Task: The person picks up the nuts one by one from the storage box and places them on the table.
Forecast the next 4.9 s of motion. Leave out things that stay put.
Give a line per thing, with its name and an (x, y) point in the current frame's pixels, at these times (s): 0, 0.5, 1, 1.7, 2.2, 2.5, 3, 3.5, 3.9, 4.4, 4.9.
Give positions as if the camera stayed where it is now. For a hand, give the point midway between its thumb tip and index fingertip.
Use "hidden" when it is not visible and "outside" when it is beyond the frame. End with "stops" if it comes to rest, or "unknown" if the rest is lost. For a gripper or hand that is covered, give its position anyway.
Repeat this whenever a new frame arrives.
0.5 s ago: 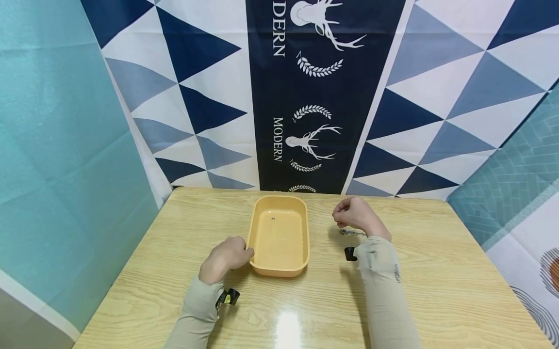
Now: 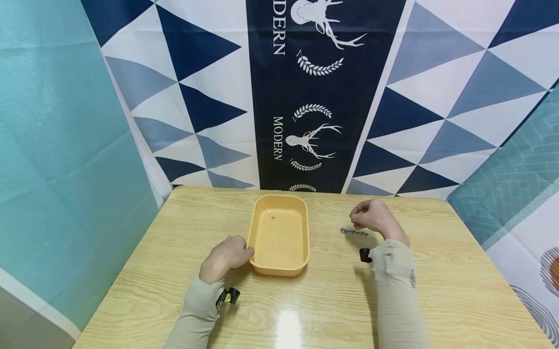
small metal nut: (351, 216) (366, 217) (371, 225) (371, 235) stops
right hand: (361, 217) (374, 217) (380, 224) (382, 235) (382, 237) (382, 237) (381, 237) (381, 237) (383, 234) (382, 219) (371, 213)

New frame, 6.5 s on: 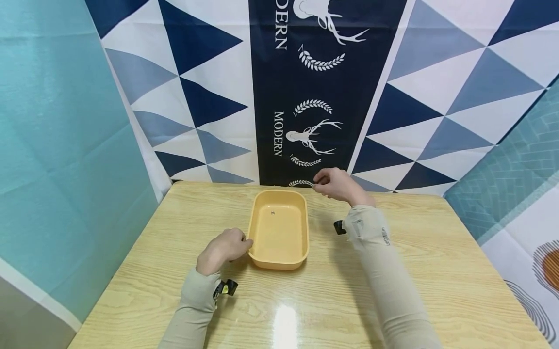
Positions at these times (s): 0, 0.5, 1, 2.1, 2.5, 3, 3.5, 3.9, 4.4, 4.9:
right hand: (323, 186) (306, 184) (296, 188) (289, 197) (287, 204) (285, 205) (283, 210) (284, 211) (284, 214) (282, 218)

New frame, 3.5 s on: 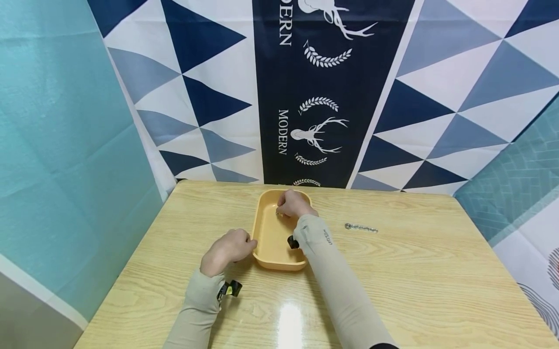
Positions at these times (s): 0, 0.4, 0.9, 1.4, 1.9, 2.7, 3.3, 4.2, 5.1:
small metal nut: (277, 212) (277, 212) (276, 213) (275, 214) (274, 215) (282, 204) (297, 204) (339, 201) (373, 213)
right hand: (288, 210) (288, 211) (288, 214) (286, 218) (288, 216) (294, 205) (309, 204) (352, 201) (384, 215)

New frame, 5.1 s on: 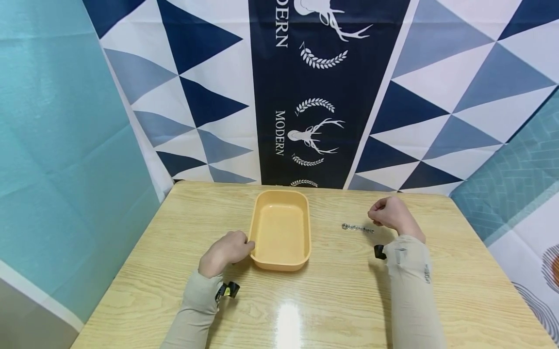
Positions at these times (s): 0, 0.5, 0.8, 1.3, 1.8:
small metal nut: (369, 213) (376, 221) (376, 228) stops
right hand: (380, 215) (387, 223) (388, 229) stops

